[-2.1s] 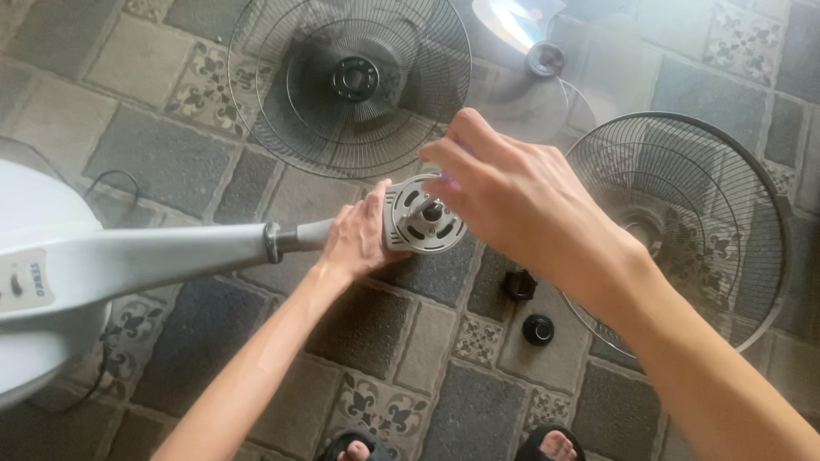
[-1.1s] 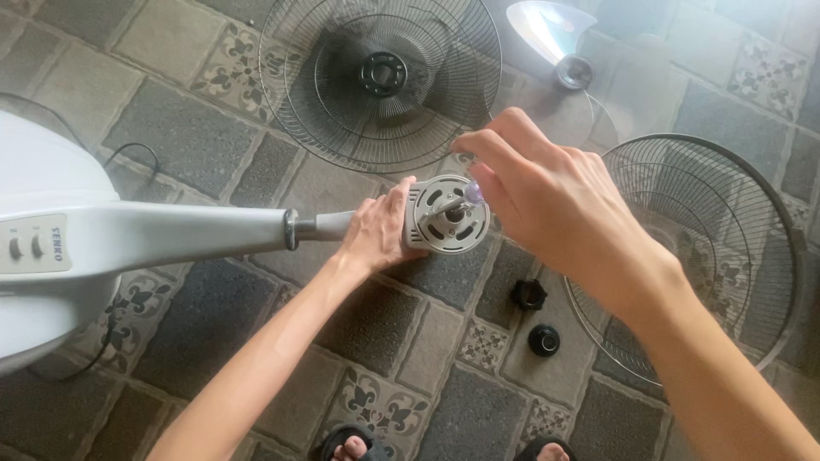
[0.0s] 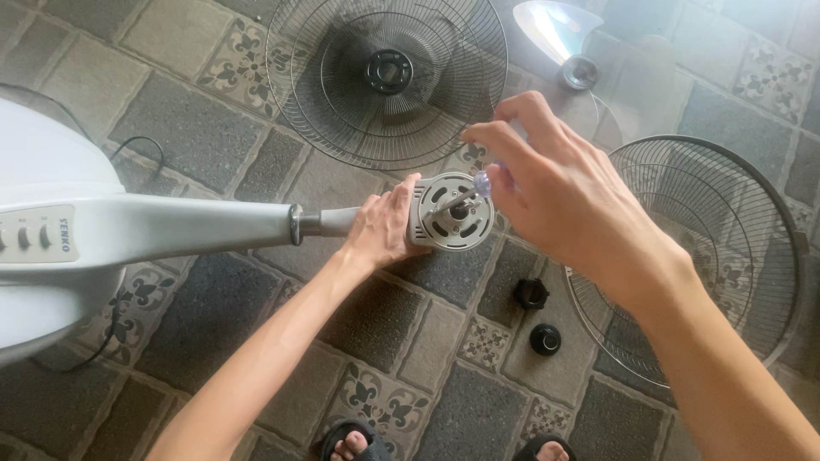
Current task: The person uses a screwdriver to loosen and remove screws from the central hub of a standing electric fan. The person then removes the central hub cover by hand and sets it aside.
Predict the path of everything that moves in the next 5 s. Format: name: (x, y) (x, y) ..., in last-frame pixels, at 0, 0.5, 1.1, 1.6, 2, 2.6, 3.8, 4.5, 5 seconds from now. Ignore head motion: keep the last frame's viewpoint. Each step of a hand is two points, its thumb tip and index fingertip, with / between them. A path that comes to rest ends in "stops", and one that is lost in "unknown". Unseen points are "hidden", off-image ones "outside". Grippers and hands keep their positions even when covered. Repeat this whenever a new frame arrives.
purple-handled screwdriver: (483, 184) (483, 183) (483, 194) (482, 189) (481, 192) (481, 193) (517, 170) (510, 182) (494, 188)
small metal screw: (429, 215) (428, 214) (423, 219) (416, 221) (417, 223) (419, 222) (479, 205) (451, 189) (427, 199)
left hand: (398, 221)/(413, 168) (421, 234)/(411, 172) (407, 226)/(416, 170) (408, 233)/(415, 169) (403, 231)/(417, 169) (409, 234)/(415, 169) (421, 245)/(401, 165) (420, 249)/(399, 167) (411, 251)/(396, 169)
right hand: (490, 167)/(477, 132) (482, 167)/(475, 131) (487, 158)/(482, 134) (488, 161)/(486, 140) (485, 160)/(478, 141) (488, 163)/(482, 143) (529, 161)/(506, 126) (509, 180)/(505, 146) (500, 182)/(491, 142)

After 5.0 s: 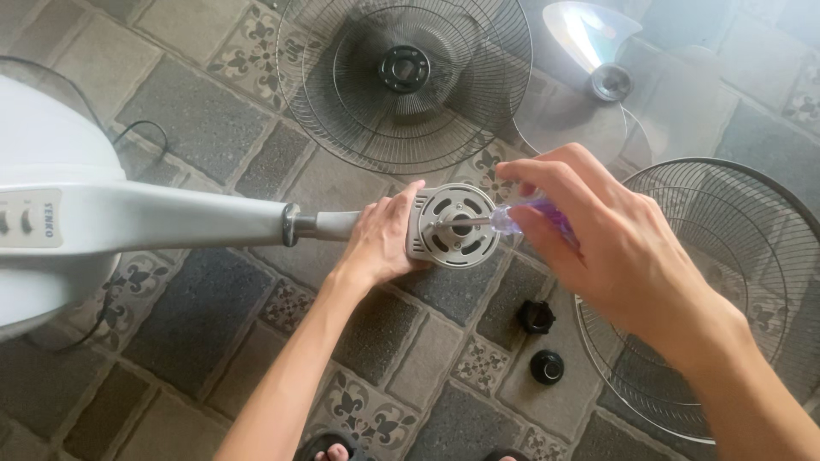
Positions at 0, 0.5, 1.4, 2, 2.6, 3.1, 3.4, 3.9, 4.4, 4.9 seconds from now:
purple-handled screwdriver: (506, 220) (499, 215) (499, 200) (494, 201) stops
small metal screw: (432, 227) (441, 223) (453, 219) hidden hidden hidden hidden (448, 218) stops
left hand: (426, 263)/(416, 177) (446, 249)/(441, 192) (438, 223)/(438, 211) stops
right hand: (513, 215)/(507, 170) (503, 201)/(495, 166) (484, 199)/(481, 160) (494, 191)/(474, 154) (476, 192)/(472, 154) (482, 186)/(470, 152) (459, 207)/(470, 158) (465, 206)/(472, 159) (459, 213)/(468, 158) (463, 206)/(468, 165)

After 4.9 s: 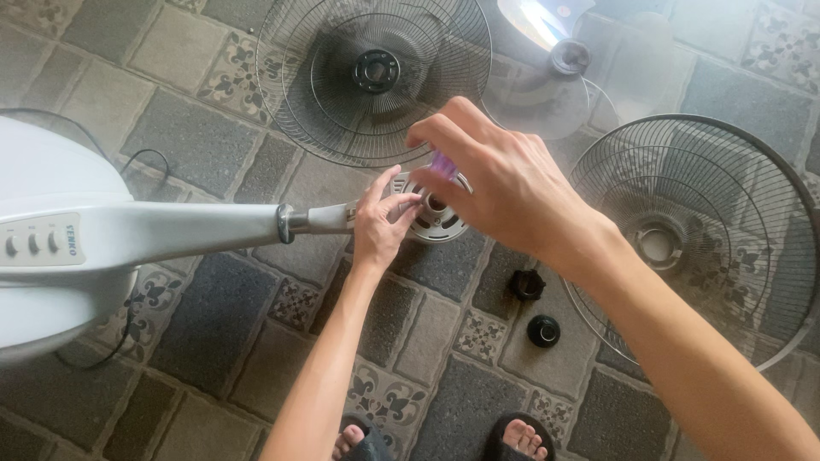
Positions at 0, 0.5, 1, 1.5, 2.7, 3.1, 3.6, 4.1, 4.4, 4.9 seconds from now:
purple-handled screwdriver: (442, 168) (443, 162) (441, 166) (448, 168) (702, 138) (698, 155) (676, 155) (536, 160) (506, 162) (509, 159)
small metal screw: (422, 198) (422, 199) (421, 196) (420, 194) (485, 270) hidden hidden hidden hidden hidden
left hand: (422, 208)/(419, 196) (422, 208)/(419, 197) (423, 208)/(420, 196) (423, 200)/(417, 194) (485, 275)/(484, 267) (491, 265)/(492, 264) (503, 274)/(499, 260) (417, 243)/(388, 195) (427, 231)/(394, 170) (431, 231)/(396, 176)
right hand: (419, 175)/(417, 137) (424, 157)/(421, 139) (426, 162)/(418, 136) (445, 136)/(444, 124) (767, 102)/(746, 116) (765, 108)/(753, 115) (736, 108)/(727, 112) (561, 122)/(562, 121) (528, 141)/(532, 125) (534, 133)/(538, 125)

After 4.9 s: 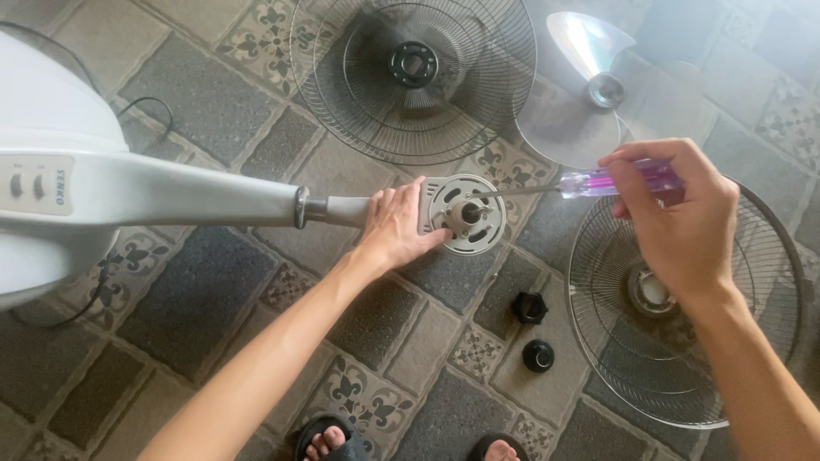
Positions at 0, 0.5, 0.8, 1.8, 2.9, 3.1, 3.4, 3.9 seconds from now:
purple-handled screwdriver: (577, 186) (575, 184) (566, 185) (537, 180) (545, 174) stops
left hand: (447, 239)/(417, 173) (448, 239)/(418, 175) (449, 239)/(418, 174) (451, 239)/(420, 174) (448, 239)/(421, 175) (447, 241)/(418, 176) (442, 236)/(417, 180) (444, 237)/(399, 176)
right hand: (614, 165)/(617, 157) (612, 163)/(615, 155) (598, 165)/(601, 155) (552, 156)/(560, 141) (540, 155)/(545, 132) (538, 172)/(534, 137) (543, 149)/(576, 128) (541, 155)/(569, 137)

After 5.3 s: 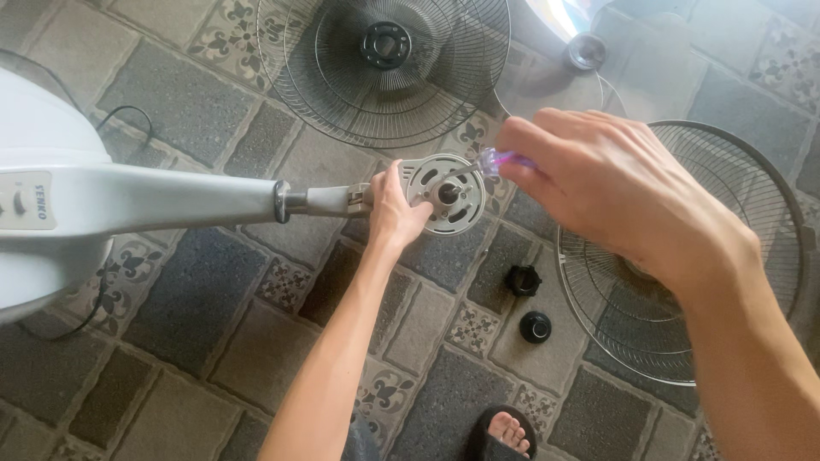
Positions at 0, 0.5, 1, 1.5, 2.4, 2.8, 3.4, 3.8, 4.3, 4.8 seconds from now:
purple-handled screwdriver: (491, 161) (486, 148) (489, 152) (488, 159) (504, 151) (517, 146) (520, 153) (503, 154) (503, 162) (509, 140)
right hand: (502, 170)/(513, 155) (507, 151)/(540, 132) (522, 158)/(529, 126) (497, 152)/(499, 110) (502, 140)/(525, 105) (502, 140)/(520, 106) (501, 137)/(523, 93) (499, 143)/(516, 122) (515, 141)/(531, 113) (517, 124)/(536, 78)

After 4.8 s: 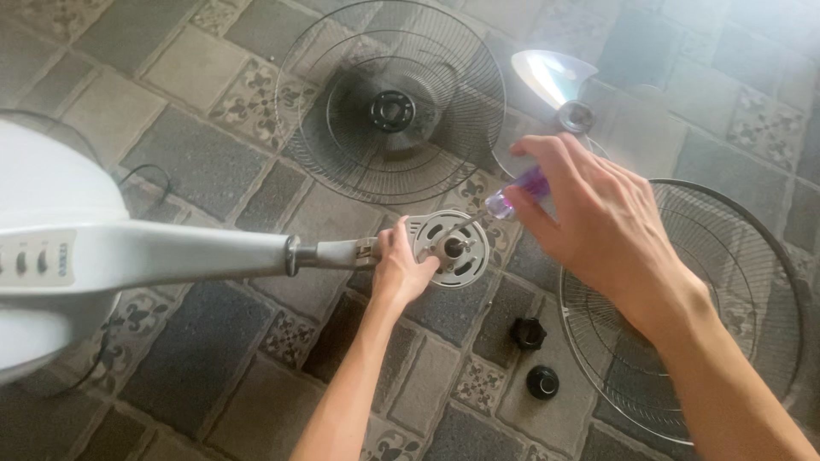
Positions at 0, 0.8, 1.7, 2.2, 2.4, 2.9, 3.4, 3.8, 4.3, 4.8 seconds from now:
right hand: (508, 190)/(520, 152) (501, 181)/(516, 153) (513, 186)/(519, 155) (511, 187)/(519, 161) (502, 189)/(527, 171) (509, 182)/(525, 160) (515, 184)/(521, 156) (510, 185)/(521, 143) (511, 183)/(520, 149) (506, 186)/(511, 151)

